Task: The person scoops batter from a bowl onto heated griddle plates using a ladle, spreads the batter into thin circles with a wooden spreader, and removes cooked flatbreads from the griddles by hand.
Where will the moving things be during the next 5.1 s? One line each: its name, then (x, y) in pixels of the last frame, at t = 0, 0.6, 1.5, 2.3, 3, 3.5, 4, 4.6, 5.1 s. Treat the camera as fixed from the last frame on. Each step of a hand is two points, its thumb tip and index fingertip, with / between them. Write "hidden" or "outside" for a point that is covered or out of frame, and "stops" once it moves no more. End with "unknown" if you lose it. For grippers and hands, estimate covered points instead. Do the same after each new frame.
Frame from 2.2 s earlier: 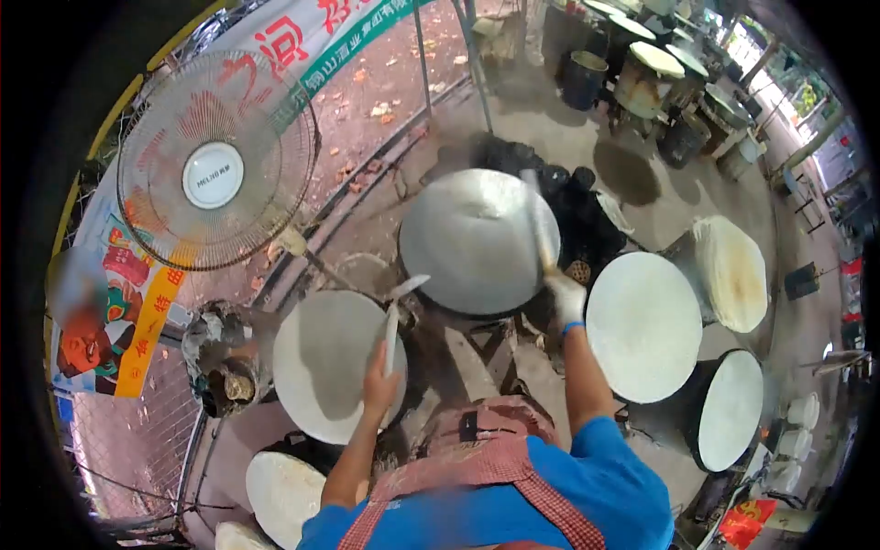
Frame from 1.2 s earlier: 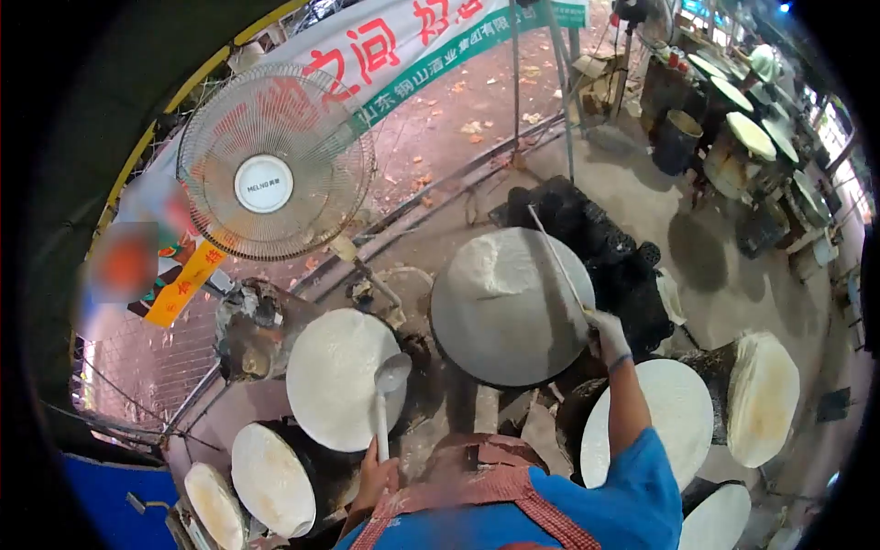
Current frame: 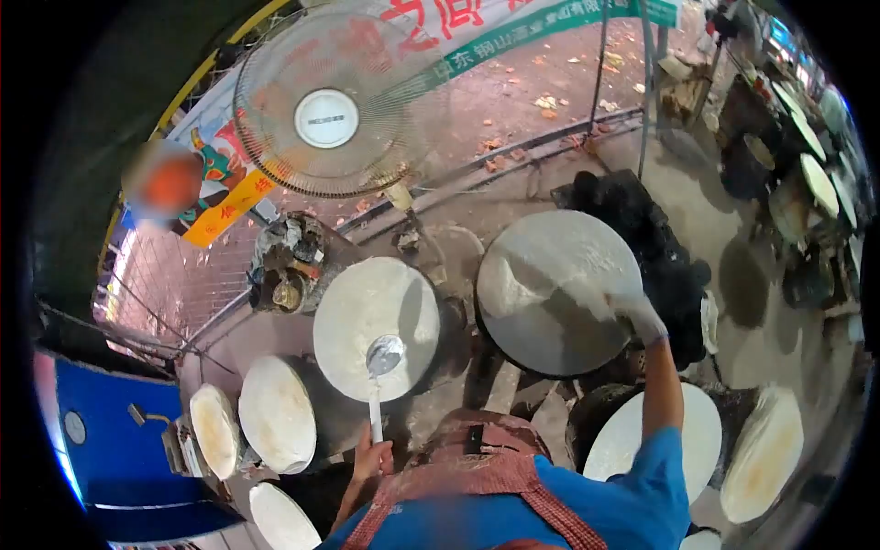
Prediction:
metal ladle with white handle: (375, 392) (360, 407) (328, 415) (381, 407) (356, 406) (384, 385) (484, 344) (405, 443) (328, 548)
long wooden spreader: (575, 286) (521, 306) (493, 393) (529, 374) (609, 347) (586, 334) (582, 372) (478, 365) (333, 429)
left hand: (388, 444)/(375, 418) (373, 459)/(361, 435) (314, 447)/(317, 465) (356, 444)/(370, 432) (348, 444)/(354, 427) (372, 414)/(359, 427) (495, 370)/(484, 366) (405, 456)/(413, 459) outside
right hand: (610, 302)/(607, 294) (598, 327)/(596, 322) (498, 427)/(511, 418) (546, 426)/(555, 421) (576, 393)/(574, 384) (596, 378)/(602, 377) (575, 425)/(584, 420) (504, 457)/(515, 441) (382, 466)/(389, 451)

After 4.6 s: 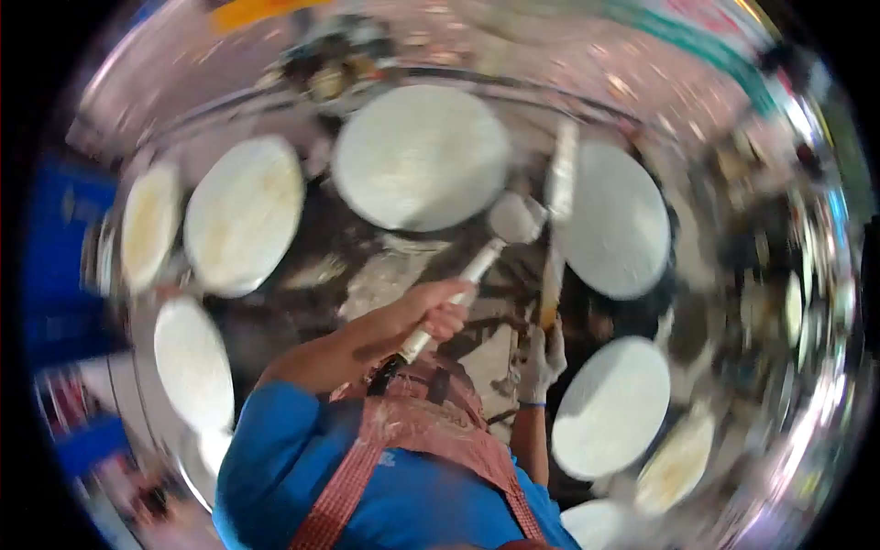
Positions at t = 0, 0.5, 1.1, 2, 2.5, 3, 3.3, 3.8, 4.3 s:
metal ladle with white handle: (477, 268) (261, 406) (246, 443) (241, 472) (228, 465) (239, 507) (253, 517) (249, 500) outside
long wooden spreader: (558, 227) (335, 236) (165, 291) (150, 184) (151, 143) (114, 320) (206, 486) (226, 493) (172, 528)
thin round flatbread: (243, 214) (243, 214) (243, 214) (136, 175) (163, 215) (149, 222) stops
left hand: (470, 284)/(475, 293) (274, 429)/(276, 430) (260, 466)/(262, 470) (255, 484)/(255, 476) (246, 480)/(240, 468) (250, 510)/(251, 511) (255, 512)/(258, 512) (251, 497)/(255, 496) outside
right hand: (541, 333)/(556, 320) (382, 303)/(396, 286) (211, 260)/(217, 244) (77, 182)/(81, 173) (168, 177)/(173, 176) (137, 292)/(137, 279) (194, 464)/(191, 455) (225, 486)/(222, 474) (183, 517)/(177, 508)

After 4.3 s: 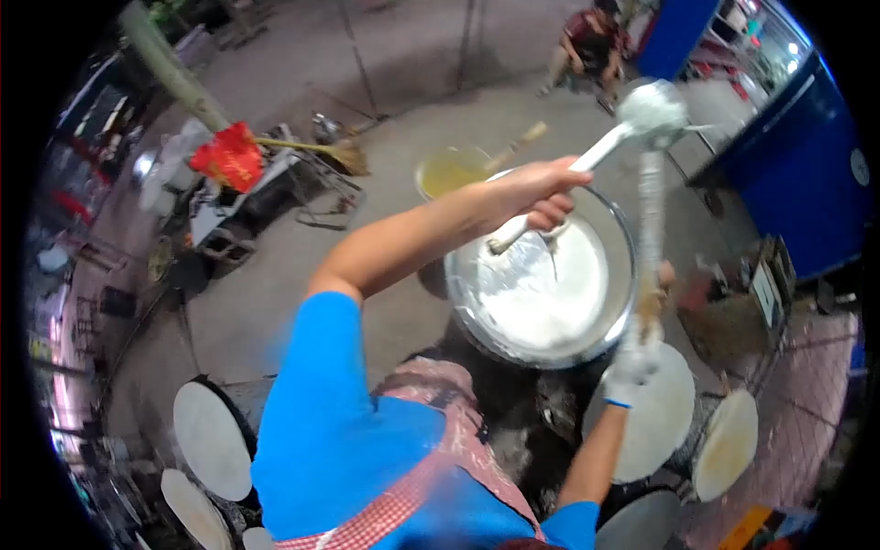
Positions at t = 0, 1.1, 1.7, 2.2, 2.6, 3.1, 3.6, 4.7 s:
metal ladle with white handle: (602, 148) (587, 527) (651, 548) outside (638, 508) (631, 503) (605, 511) (565, 494)
long wooden spreader: (650, 241) (530, 539) outside outside outside outside outside outside
left hand: (587, 181)/(587, 176) (583, 516)/(580, 530) (634, 543)/(653, 542) (661, 544)/(684, 542) (605, 496)/(630, 498) (595, 501)/(620, 498) (562, 531)/(585, 512) (522, 519)/(543, 496)
right hand: (635, 319)/(644, 312) outside outside outside outside outside outside outside

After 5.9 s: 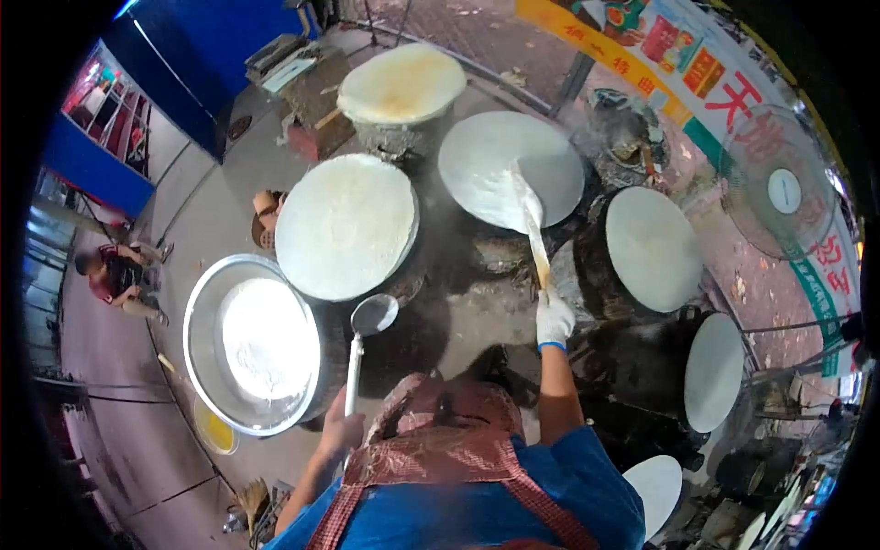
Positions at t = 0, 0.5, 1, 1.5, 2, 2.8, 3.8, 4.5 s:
metal ladle with white handle: (355, 357) (368, 344) (410, 321) (437, 308) (407, 299) (462, 184) (385, 362) (373, 483)
long wooden spreader: (532, 231) (537, 196) (526, 227) (581, 153) (574, 196) (569, 197) (471, 228) (393, 338)
left hand: (359, 418)/(346, 381) (375, 410)/(368, 376) (405, 383)/(403, 353) (436, 365)/(430, 340) (409, 354)/(403, 329) (468, 209)/(459, 212) (403, 407)/(400, 384) (390, 503)/(390, 492)
right hand: (531, 286)/(538, 282) (542, 251)/(546, 249) (554, 271)/(557, 267) (590, 197)/(590, 200) (582, 225)/(579, 224) (589, 237)/(592, 236) (507, 294)/(511, 280) (404, 310)/(396, 304)

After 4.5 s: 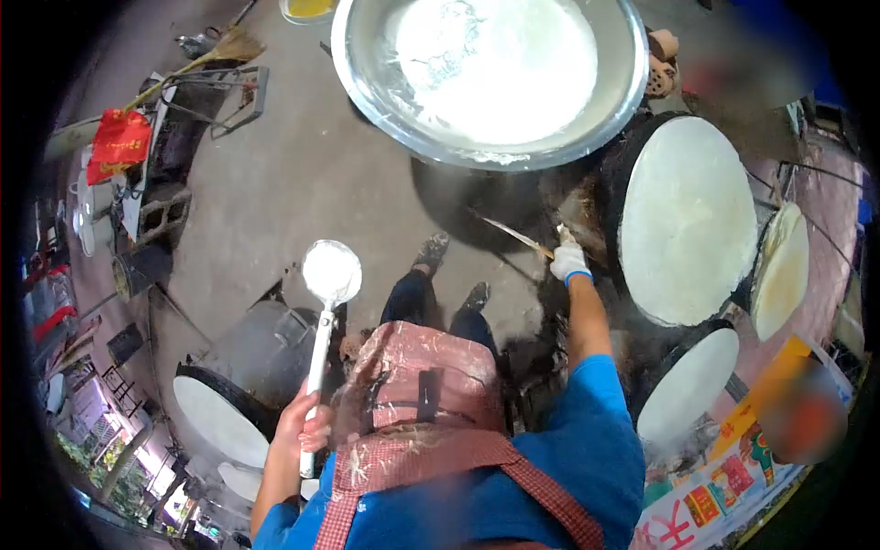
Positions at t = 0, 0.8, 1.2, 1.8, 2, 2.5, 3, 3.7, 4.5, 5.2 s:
metal ladle with white handle: (323, 337) (329, 343) (368, 381) (361, 350) (387, 346) (579, 365) (589, 379) (589, 439) (573, 507) (546, 476)
long wooden spreader: (517, 235) (499, 281) (675, 311) (847, 313) hidden hidden (801, 240) (550, 536) (576, 494) (680, 547)
thin round flatbread: (687, 220) (687, 220) (687, 220) (723, 244) (771, 210) (844, 367) (790, 287) stops
thin round flatbread: (598, 503) (598, 503) (598, 503) (598, 503) (598, 503) (598, 503) (598, 503) (598, 503) (598, 503) (635, 546)
left hand: (312, 394)/(323, 371) (308, 394)/(313, 382) (337, 418)/(361, 413) (333, 392)/(353, 374) (359, 382)/(379, 367) (528, 400)/(551, 411) (538, 442)/(555, 413) (555, 441)/(552, 446) (559, 511)/(554, 514) (513, 489)/(519, 483)
right hand: (556, 256)/(561, 240) (573, 347)/(583, 324) (686, 361)/(707, 347) (769, 356)/(764, 349) (824, 332)/(820, 326) unknown

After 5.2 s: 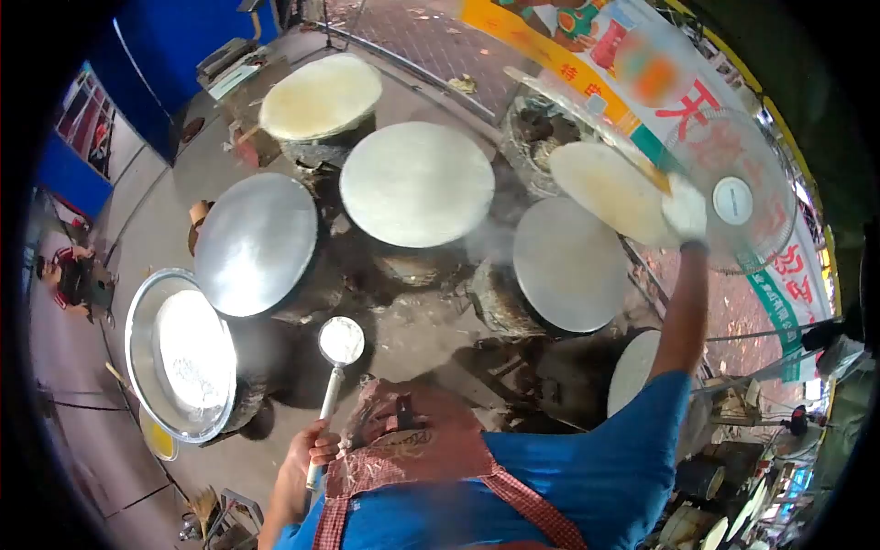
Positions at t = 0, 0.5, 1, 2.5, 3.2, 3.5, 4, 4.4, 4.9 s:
metal ladle with white handle: (333, 389) (244, 401) (234, 377) (172, 382) (157, 364) (61, 389) (89, 431) (107, 406) (175, 296)
long wooden spreader: (591, 124) (298, 41) (410, 56) (182, 343) (182, 350) (97, 326) (132, 374) (155, 367) (308, 262)
thin round flatbread: (615, 192) (429, 107) (325, 101) (317, 99) stops
left hand: (322, 421)/(330, 413) (252, 433)/(254, 425) (246, 403)/(246, 387) (178, 386)/(176, 384) (162, 369)/(165, 369) (68, 401)/(69, 393) (98, 447)/(98, 443) (119, 434)/(120, 427) (182, 316)/(181, 324)
right hand: (665, 194)/(668, 186) (363, 28)/(373, 22) (379, 88)/(380, 88) (193, 345)/(203, 337) (200, 365)/(210, 355) (126, 339)/(125, 324) (161, 387)/(166, 385) (201, 401)/(205, 392) (351, 339)/(363, 327)

